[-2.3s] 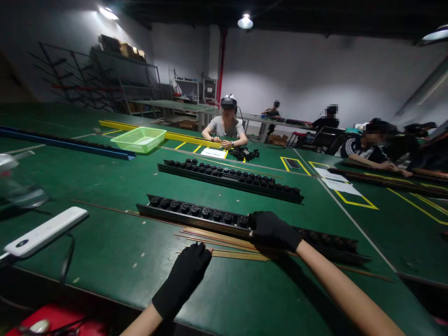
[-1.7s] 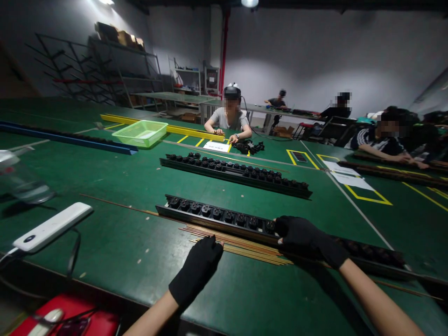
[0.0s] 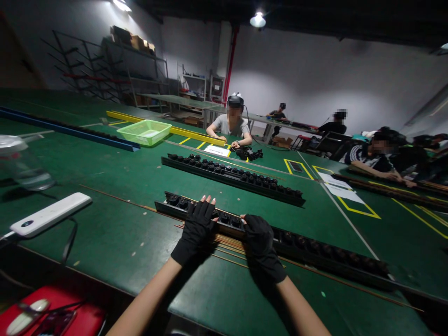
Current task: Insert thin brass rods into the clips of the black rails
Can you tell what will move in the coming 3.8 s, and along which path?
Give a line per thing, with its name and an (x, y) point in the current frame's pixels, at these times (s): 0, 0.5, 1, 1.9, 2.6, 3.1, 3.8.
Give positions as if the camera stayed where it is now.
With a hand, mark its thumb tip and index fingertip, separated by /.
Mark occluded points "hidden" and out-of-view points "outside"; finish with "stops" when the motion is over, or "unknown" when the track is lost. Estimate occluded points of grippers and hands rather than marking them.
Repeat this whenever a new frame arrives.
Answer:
left hand: (212, 218)/(215, 202) (218, 225)/(220, 208) (212, 251)/(217, 239) (209, 262)/(220, 249) (210, 260)/(219, 249) (209, 255)/(214, 240) (216, 245)/(220, 246)
right hand: (246, 221)/(240, 220) (247, 217)/(243, 218) (253, 254)/(248, 251) (250, 250)/(248, 253) (250, 252)/(246, 253) (248, 252)/(245, 251) (249, 251)/(245, 255)

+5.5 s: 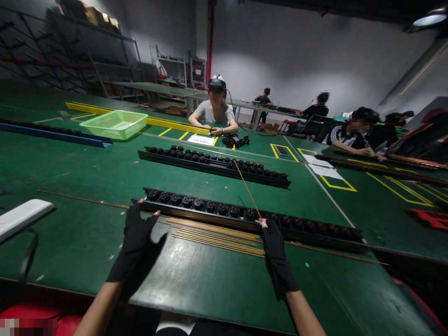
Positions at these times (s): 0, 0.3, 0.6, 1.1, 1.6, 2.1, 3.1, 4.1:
long black rail with clips: (251, 220) (251, 219) (256, 224) (272, 229) stops
thin brass rod: (248, 190) (254, 192) (260, 194) (282, 198) (270, 195) (268, 195) (210, 208) (213, 211)
left hand: (159, 214)/(150, 202) (150, 207)/(147, 198) (152, 215)/(154, 210) (171, 224)/(170, 218) (178, 227)/(174, 217) (179, 226)/(178, 215) (178, 222)/(177, 205) (185, 220)/(185, 203)
right hand: (263, 222)/(259, 222) (267, 223)/(262, 218) (274, 228)/(271, 224) (293, 235)/(291, 230) (278, 235)/(276, 230) (279, 234)/(277, 228) (246, 213)/(246, 219) (249, 216)/(245, 214)

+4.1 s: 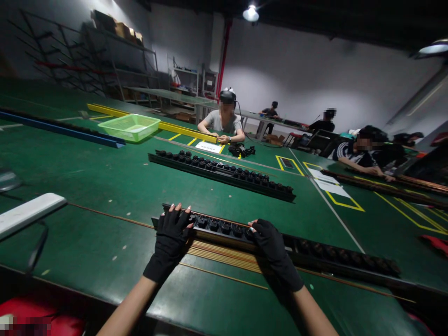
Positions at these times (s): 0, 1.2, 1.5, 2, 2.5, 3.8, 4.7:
thin brass rod: (218, 218) (233, 219) (231, 220) (208, 214) (208, 214) (207, 214) (217, 216)
left hand: (189, 225)/(191, 209) (188, 222)/(190, 206) (188, 223)/(189, 207) (189, 224)/(190, 208) (191, 213)/(193, 209) unknown
right hand: (254, 227)/(249, 224) (284, 243)/(277, 231) (277, 232)/(277, 218) (226, 201)/(226, 205) (222, 208)/(222, 211) (223, 199)/(224, 207) (243, 202)/(242, 206)

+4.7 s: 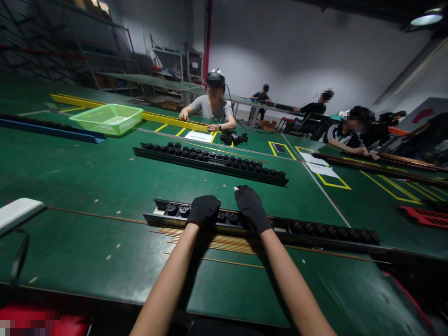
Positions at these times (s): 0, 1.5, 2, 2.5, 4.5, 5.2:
thin brass rod: (211, 208) (223, 210) (224, 210) (225, 211) (220, 209) (215, 209)
right hand: (237, 192)/(236, 196) (248, 196)/(253, 192) (255, 200)/(256, 199) (258, 194)/(255, 199) unknown

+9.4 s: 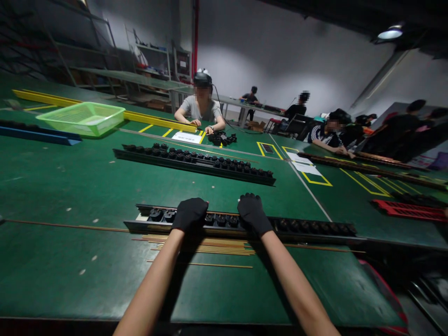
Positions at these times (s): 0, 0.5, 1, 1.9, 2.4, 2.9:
right hand: (241, 203)/(241, 203) (231, 202)/(232, 202) (221, 210)/(222, 208) (217, 202)/(217, 204) (221, 206)/(219, 207) (231, 205)/(230, 208)

